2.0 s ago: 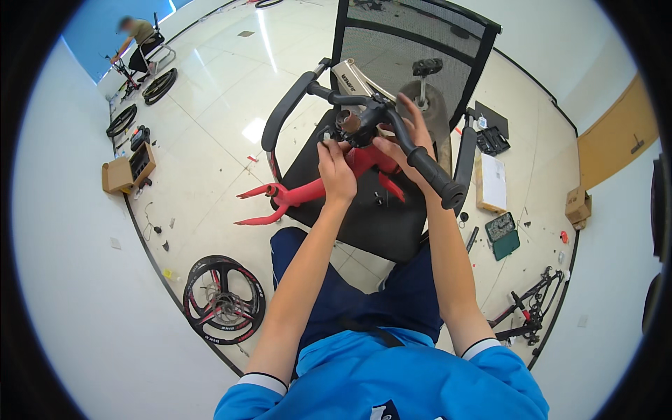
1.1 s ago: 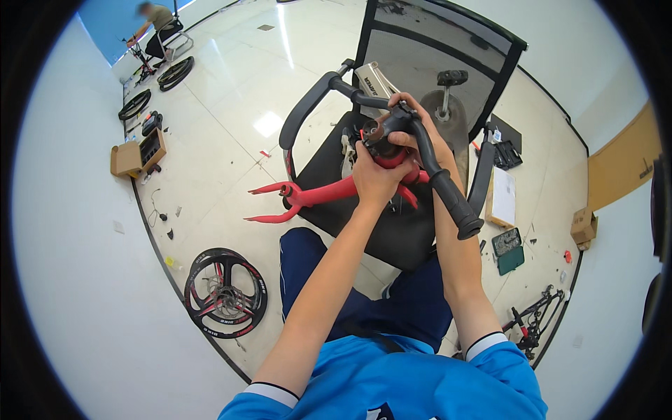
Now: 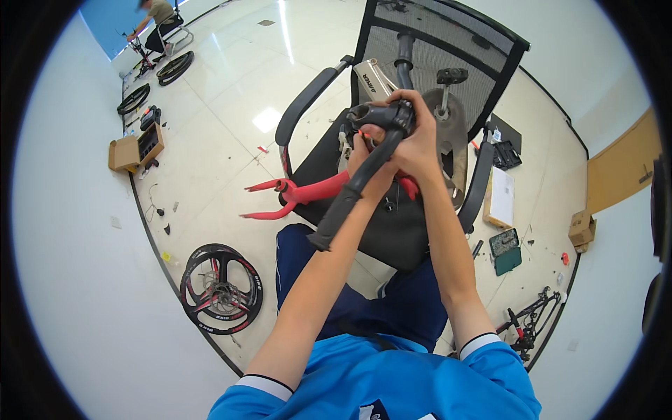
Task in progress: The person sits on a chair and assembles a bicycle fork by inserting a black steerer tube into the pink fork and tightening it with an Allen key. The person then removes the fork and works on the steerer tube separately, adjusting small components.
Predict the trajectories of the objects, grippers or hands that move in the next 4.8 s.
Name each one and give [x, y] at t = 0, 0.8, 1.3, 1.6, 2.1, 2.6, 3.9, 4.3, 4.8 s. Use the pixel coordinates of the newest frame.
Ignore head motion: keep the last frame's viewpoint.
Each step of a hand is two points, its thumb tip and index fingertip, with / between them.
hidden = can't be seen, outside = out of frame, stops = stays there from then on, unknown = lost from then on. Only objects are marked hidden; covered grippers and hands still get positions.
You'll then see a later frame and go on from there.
black handlebar with stem: [402, 115] [414, 131] [398, 116] [388, 110] [390, 144] [428, 143] [415, 135] [431, 149] [438, 166]
pink bicycle frame: [328, 188] [338, 190] [332, 191] [330, 193] [319, 189] [343, 194] [344, 196] [343, 195] [349, 195]
pink bicycle fork: [407, 186] [413, 196] [405, 193] [401, 195] [414, 203] [426, 210] [426, 213] [426, 210] [421, 216]
left hand: [403, 148]/[374, 139] [407, 152]/[390, 137] [391, 140]/[373, 127] [391, 142]/[391, 145] [362, 126]/[377, 119] [414, 145]/[404, 138] [420, 156]/[405, 140] [417, 151]/[406, 140] [423, 144]/[413, 139]
right hand: [367, 130]/[389, 103] [381, 130]/[405, 112] [366, 140]/[376, 107] [375, 138]/[374, 107] [360, 143]/[379, 119] [398, 162]/[410, 132] [416, 169]/[401, 133] [401, 168]/[415, 136] [401, 145]/[441, 134]

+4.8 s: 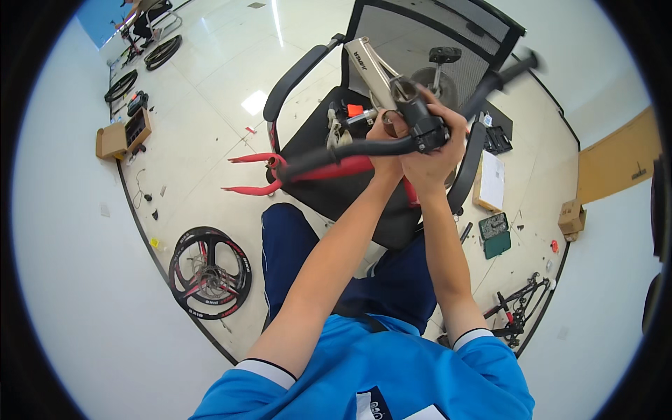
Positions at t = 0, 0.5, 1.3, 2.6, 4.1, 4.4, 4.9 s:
black handlebar with stem: [428, 134] [489, 185] [357, 187] [350, 168] stops
pink bicycle frame: [336, 170] [330, 171] [209, 210] [229, 219] [218, 241] [217, 239] [226, 229]
pink bicycle fork: [411, 191] [407, 186] [239, 174] [280, 215] [310, 156] [302, 168] [302, 168]
thick black Allen key: hidden hidden hidden [167, 204] [164, 236] [163, 235] [146, 210]
small metal headset ring: hidden hidden [157, 200] [190, 210] [264, 195] stops
left hand: [412, 118]/[401, 114] [399, 125]/[393, 126] [143, 190]/[149, 189] [169, 203]/[177, 192] [152, 239]/[167, 231] [150, 238]/[163, 230] [133, 217]/[150, 211]
right hand: [389, 115]/[431, 105] [456, 194]/[476, 167] [369, 195]/[352, 183] [290, 241]/[276, 196] [305, 153]/[325, 160] [308, 198]/[320, 178] [254, 258]/[254, 205]

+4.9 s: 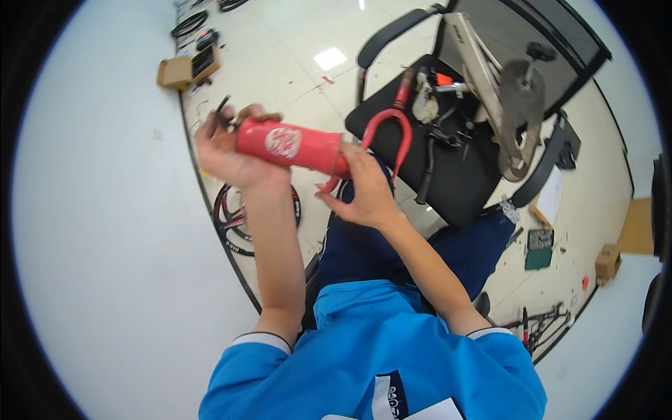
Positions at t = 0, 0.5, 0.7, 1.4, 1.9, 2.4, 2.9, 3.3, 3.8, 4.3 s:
black handlebar with stem: [436, 133] [436, 133] [436, 133] [436, 133] [436, 133] [436, 133] [436, 133] [436, 133] [429, 138] [426, 150]
pink bicycle frame: [307, 155] [292, 158] [284, 160] [392, 127] [406, 117] [402, 107] [401, 98] stops
thick black Allen key: [223, 115] [204, 131] [192, 137] [201, 161] [230, 198] [249, 189] [309, 201] [428, 211] [477, 161] hidden
left hand: [206, 120]/[228, 117] [191, 126]/[209, 124] [173, 136]/[194, 131] [182, 144]/[192, 155] [216, 181]/[223, 190] [238, 174]/[245, 181] [285, 164]/[303, 178] [438, 178]/[443, 190] [426, 153]/[412, 153] [429, 171]/[411, 160]
right hand: [324, 195]/[340, 140] [318, 184]/[317, 149] [306, 187]/[306, 151] [390, 91]/[395, 95] [413, 73]/[416, 81] [412, 73]/[430, 80] [398, 148]/[401, 147] [430, 201]/[427, 201] [467, 165]/[482, 158] [462, 152]/[467, 153]

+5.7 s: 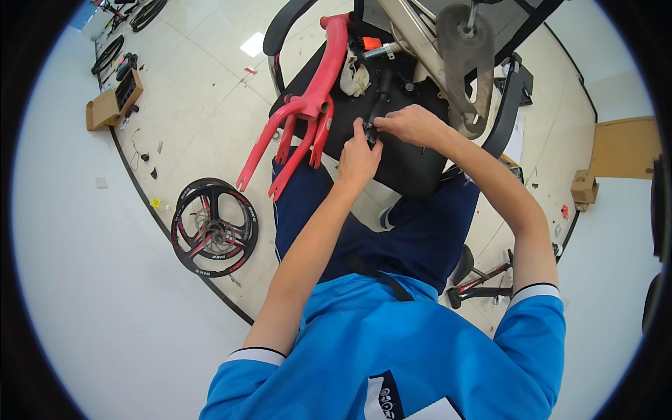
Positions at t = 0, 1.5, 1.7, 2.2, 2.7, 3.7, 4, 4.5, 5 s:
black handlebar with stem: [371, 129] [365, 133] [367, 132] [368, 130] [367, 131] [387, 111] [379, 126] [371, 135] [366, 131]
long thin Allen key: [376, 127] [377, 125] [380, 120] [385, 122] [369, 116] hidden hidden [385, 145] [397, 123]
left hand: [377, 140]/[358, 122] [369, 143]/[353, 124] [371, 144]/[355, 123] [373, 143]/[356, 123] [372, 143]/[355, 124] [387, 144]/[381, 128] [382, 142]/[366, 127] [385, 147]/[364, 125] [379, 139]/[355, 119]
right hand: [383, 132]/[382, 126] [368, 124]/[381, 125] [378, 105]/[389, 99] [402, 87]/[404, 93] [352, 85]/[360, 86] [330, 124]/[343, 127] [349, 159]/[358, 161] [376, 181]/[380, 177] [409, 132]/[411, 131]

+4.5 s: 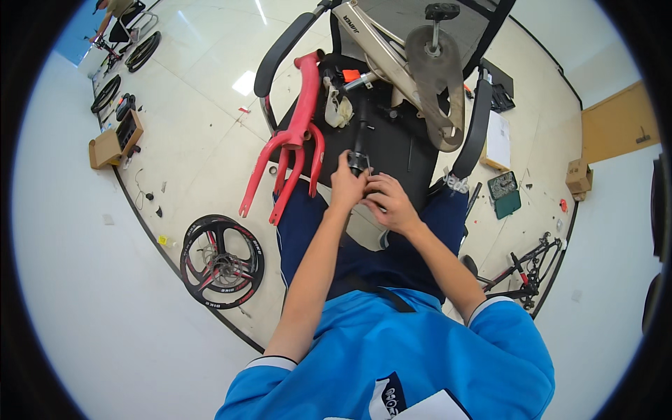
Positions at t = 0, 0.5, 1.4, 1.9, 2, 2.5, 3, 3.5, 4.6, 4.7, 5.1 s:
black handlebar with stem: [358, 162] [354, 158] [366, 124] [355, 159] [355, 159] [360, 162] [364, 163] [366, 162] [368, 165] stops
long thin Allen key: [369, 168] [380, 147] [377, 151] [375, 153] [376, 146] [363, 148] [365, 146] [366, 147] [364, 127] [359, 128] [367, 125]
right hand: [367, 203]/[370, 198] [392, 154]/[394, 153] [336, 147]/[341, 146] [388, 176]/[390, 163] [388, 158]/[390, 148] [361, 139]/[363, 140] [354, 134]/[362, 142] [358, 133]/[368, 143] stops

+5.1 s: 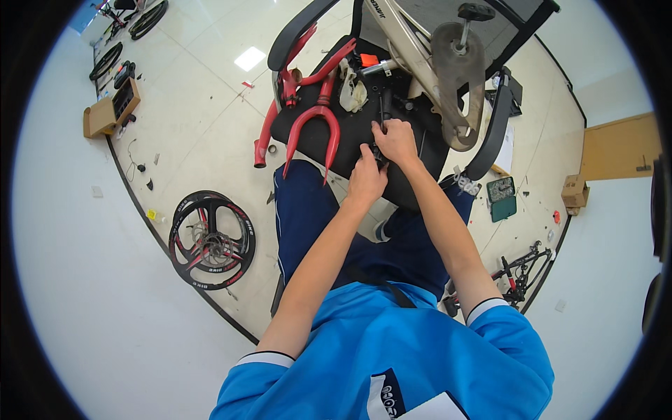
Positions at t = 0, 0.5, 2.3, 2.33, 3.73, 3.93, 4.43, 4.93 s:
long thin Allen key: [381, 112] [380, 110] [379, 157] [379, 159] [390, 164] [390, 164] [387, 164] [389, 148]
left hand: [385, 166]/[366, 149] [385, 165]/[366, 149] [383, 165]/[368, 148] [382, 165]/[367, 148] [378, 162]/[362, 149] [379, 162]/[363, 148] [379, 154]/[362, 147] [374, 153]/[361, 148]
right hand: [374, 123]/[383, 134] [373, 119]/[382, 133] [374, 168]/[381, 160] [379, 168]/[384, 160] [393, 165]/[393, 171] [392, 166]/[393, 174] [389, 166]/[391, 181] [393, 138]/[395, 135]

